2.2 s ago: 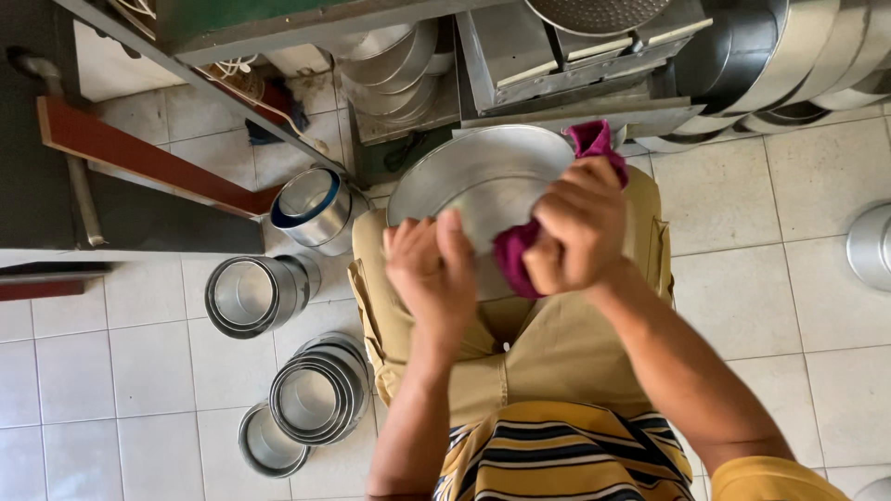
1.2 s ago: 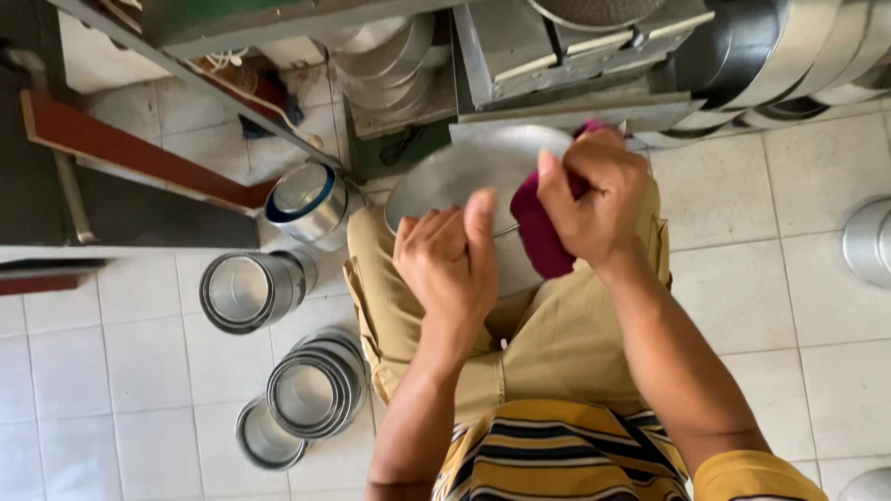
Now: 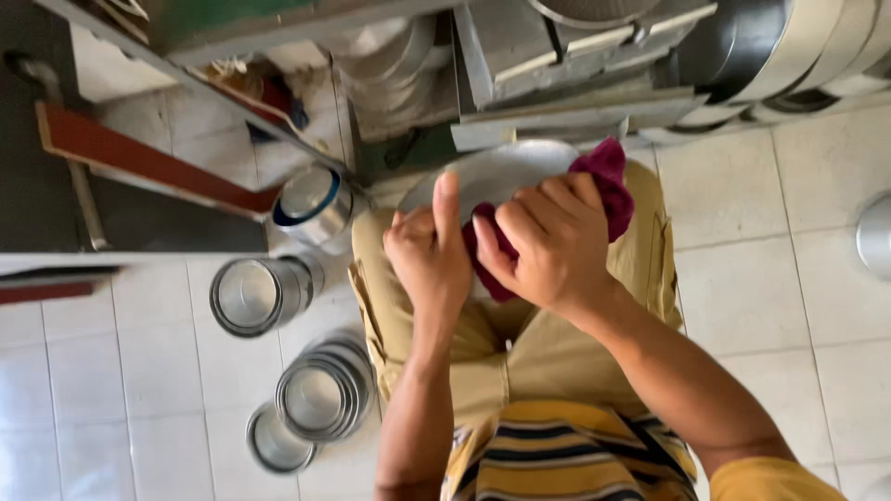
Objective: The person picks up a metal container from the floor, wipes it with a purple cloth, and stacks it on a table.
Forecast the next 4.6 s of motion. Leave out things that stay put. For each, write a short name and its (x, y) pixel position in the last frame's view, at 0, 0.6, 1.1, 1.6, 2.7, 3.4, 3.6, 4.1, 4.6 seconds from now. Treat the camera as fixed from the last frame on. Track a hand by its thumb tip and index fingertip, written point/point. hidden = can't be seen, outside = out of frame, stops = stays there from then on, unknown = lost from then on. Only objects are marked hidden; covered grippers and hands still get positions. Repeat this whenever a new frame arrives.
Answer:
round aluminium pan: (494, 212) (484, 194) (502, 213) (485, 211) (492, 203) (504, 201) (509, 184) (508, 195) (505, 236)
purple cloth: (557, 216) (552, 207) (572, 207) (550, 192) (523, 188) (530, 176) (487, 192) (495, 199) (597, 194)
left hand: (453, 194)/(458, 257) (456, 196)/(469, 256) (451, 181)/(462, 255) (512, 227)/(471, 283) (429, 228)/(445, 287) (433, 204)/(451, 270) (440, 208)/(464, 258) (440, 229)/(450, 283) (416, 238)/(436, 274)
right hand: (478, 230)/(515, 243) (489, 210)/(532, 242) (468, 230)/(494, 251) (554, 146)/(559, 172) (506, 270)/(476, 248) (530, 171)/(522, 127) (465, 277)/(432, 244) (461, 274)/(424, 242) (568, 150)/(560, 163)

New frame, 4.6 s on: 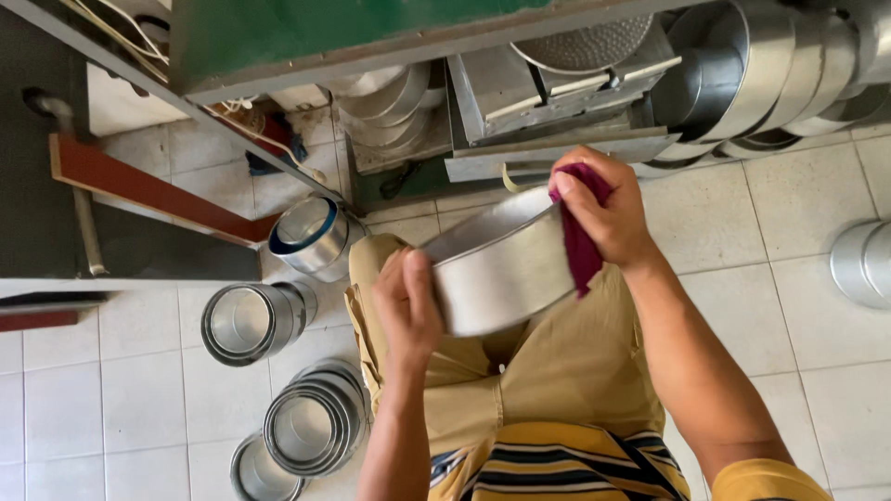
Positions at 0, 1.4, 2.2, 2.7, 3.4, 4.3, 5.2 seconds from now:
round aluminium pan: (498, 262) (501, 236) (482, 233) (496, 237) (507, 232) (473, 261) (487, 225)
purple cloth: (582, 223) (507, 239) (492, 236) (495, 248) (506, 236) (529, 234) (504, 239)
left hand: (415, 263)/(433, 297) (393, 239)/(430, 296) (397, 242)/(435, 299) (407, 240)/(429, 300) (434, 228)/(446, 286) (397, 245)/(393, 314) (439, 200)/(439, 276)
right hand: (554, 183)/(547, 195) (459, 302)/(431, 267) (472, 271)/(445, 243) (470, 298)/(437, 263) (454, 302)/(428, 266) (522, 229)/(494, 194) (475, 271)/(459, 222)

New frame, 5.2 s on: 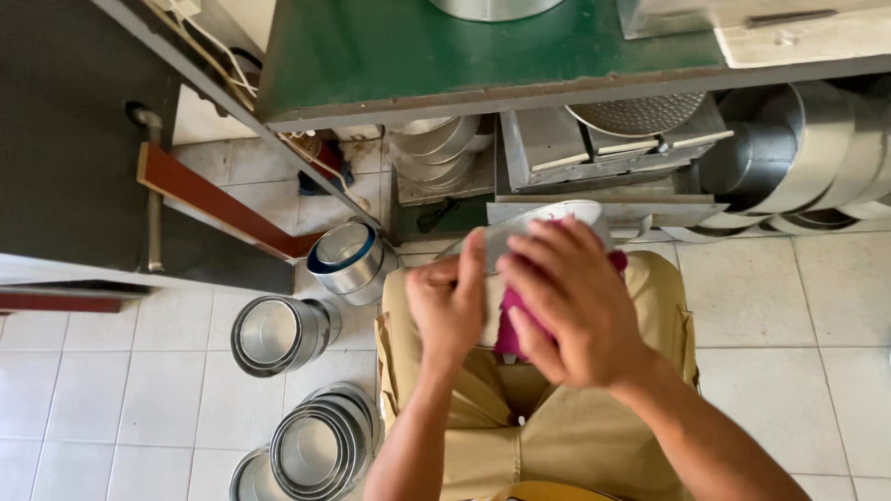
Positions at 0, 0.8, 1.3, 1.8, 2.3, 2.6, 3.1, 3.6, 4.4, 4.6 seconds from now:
round aluminium pan: (529, 276) (518, 287) (518, 285) (535, 263) (519, 277) (527, 291) (514, 277) (516, 296) (516, 293) (530, 279)
purple cloth: (546, 292) (613, 268) (596, 279) (545, 289) (547, 302) (618, 288) (550, 293) (588, 288) (569, 311) (547, 299)
left hand: (485, 245)/(476, 319) (438, 260)/(406, 318) (439, 258)/(413, 310) (477, 255)/(486, 319) (461, 262)/(455, 334) (423, 255)/(448, 314) (424, 262)/(449, 331) (419, 272)/(430, 339) (445, 281)/(470, 347) (482, 262)/(485, 331)
right hand: (514, 320)/(504, 270) (625, 256)/(601, 199) (597, 247)/(580, 217) (513, 335)/(503, 295) (549, 305)/(534, 270) (627, 252)/(600, 225) (557, 276)/(530, 234) (554, 281)/(530, 233) (563, 265)/(557, 263) (497, 314)/(497, 310)

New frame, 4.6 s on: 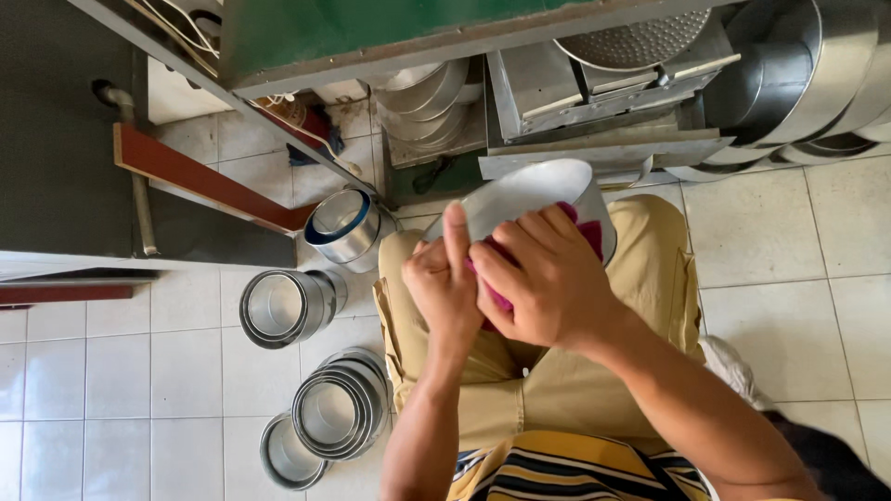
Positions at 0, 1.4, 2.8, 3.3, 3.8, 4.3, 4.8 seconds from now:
round aluminium pan: (518, 234) (507, 231) (505, 221) (511, 223) (522, 226) (507, 217) (507, 230)
purple cloth: (536, 253) (554, 249) (599, 177) (578, 187) (543, 222) (508, 257) (524, 238)
left hand: (466, 220)/(476, 290) (422, 210)/(428, 287) (395, 216)/(442, 249) (408, 219)/(458, 238) (436, 244)/(474, 271) (412, 231)/(459, 253) (407, 239)/(456, 258)
right hand: (485, 273)/(485, 269) (552, 206)/(537, 186) (635, 124)/(609, 125) (570, 185)/(569, 130) (527, 204)/(522, 142) (481, 300)/(461, 249) (521, 273)/(497, 217)

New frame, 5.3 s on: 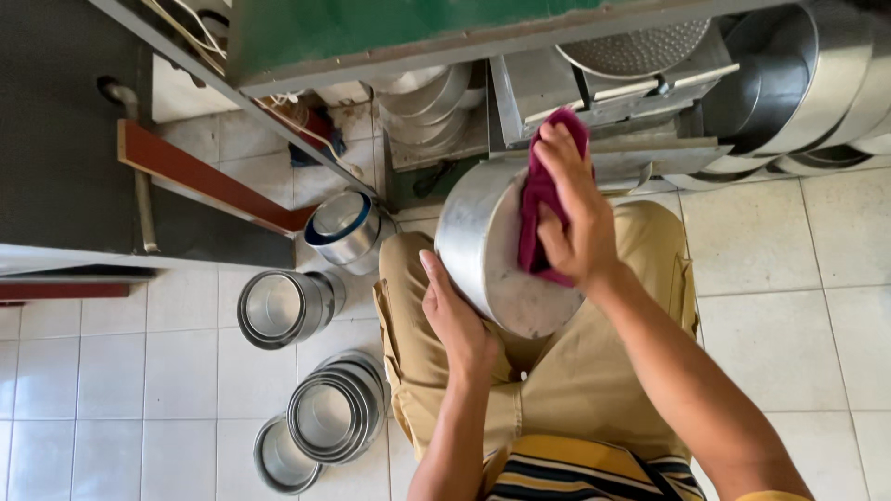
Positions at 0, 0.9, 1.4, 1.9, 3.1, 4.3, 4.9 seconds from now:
round aluminium pan: (515, 245) (513, 218) (492, 213) (519, 228) (473, 239) (497, 219) (481, 218)
purple cloth: (551, 198) (518, 239) (500, 244) (518, 269) (552, 211) (482, 274) (489, 253)
left hand: (424, 244)/(469, 263) (415, 250)/(454, 250) (393, 235)/(434, 232) (413, 243)/(459, 273) (367, 260)/(409, 239) (388, 244)/(437, 210) (387, 233)/(403, 215)
right hand: (545, 214)/(537, 158) (501, 282)/(486, 224) (476, 285)/(455, 230) (507, 316)/(473, 274) (556, 177)/(547, 151) (445, 310)/(417, 271) (451, 301)/(421, 247)

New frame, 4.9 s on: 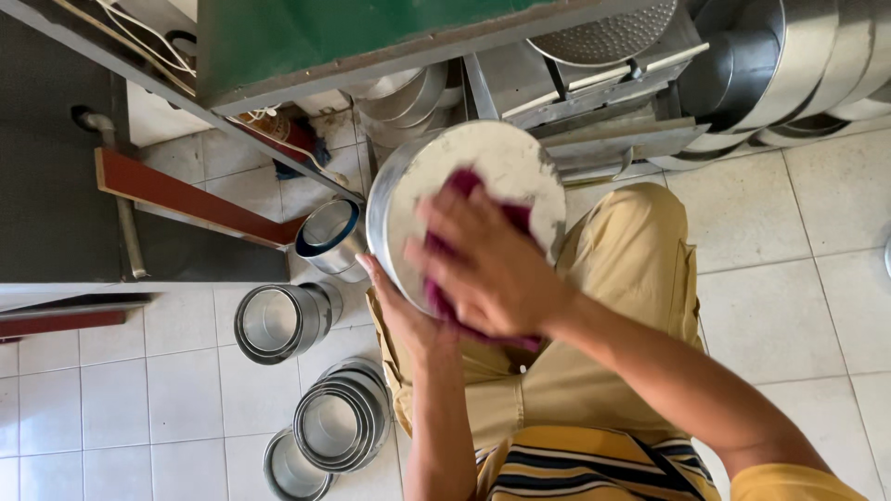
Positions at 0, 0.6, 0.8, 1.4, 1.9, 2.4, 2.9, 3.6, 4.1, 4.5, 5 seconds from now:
round aluminium pan: (465, 223) (480, 225) (493, 234) (495, 240) (491, 257) (485, 280) (501, 247) (506, 239) (479, 220) (461, 228) (478, 221)
purple cloth: (473, 257) (499, 211) (496, 241) (553, 212) (536, 246) (557, 236) (623, 219) (515, 242) (603, 203) (564, 180) (510, 179)
left hand: (371, 245)/(388, 226) (371, 260)/(410, 237) (388, 274)/(425, 265) (417, 285)/(455, 322) (446, 285)/(461, 328) (391, 284)/(410, 324) (376, 262)/(394, 271) (425, 211)/(437, 285) (348, 254)/(365, 230) (353, 248)/(386, 263) (387, 249)/(427, 278)
right hand: (440, 308)/(406, 257) (442, 229)/(435, 199) (461, 294)/(435, 253) (545, 222)/(519, 186) (511, 221)/(482, 198) (523, 210)/(498, 181) (597, 169)/(580, 158) (455, 280)/(447, 243) (596, 131)/(544, 122) (579, 139)/(532, 111) (484, 258)/(455, 217)

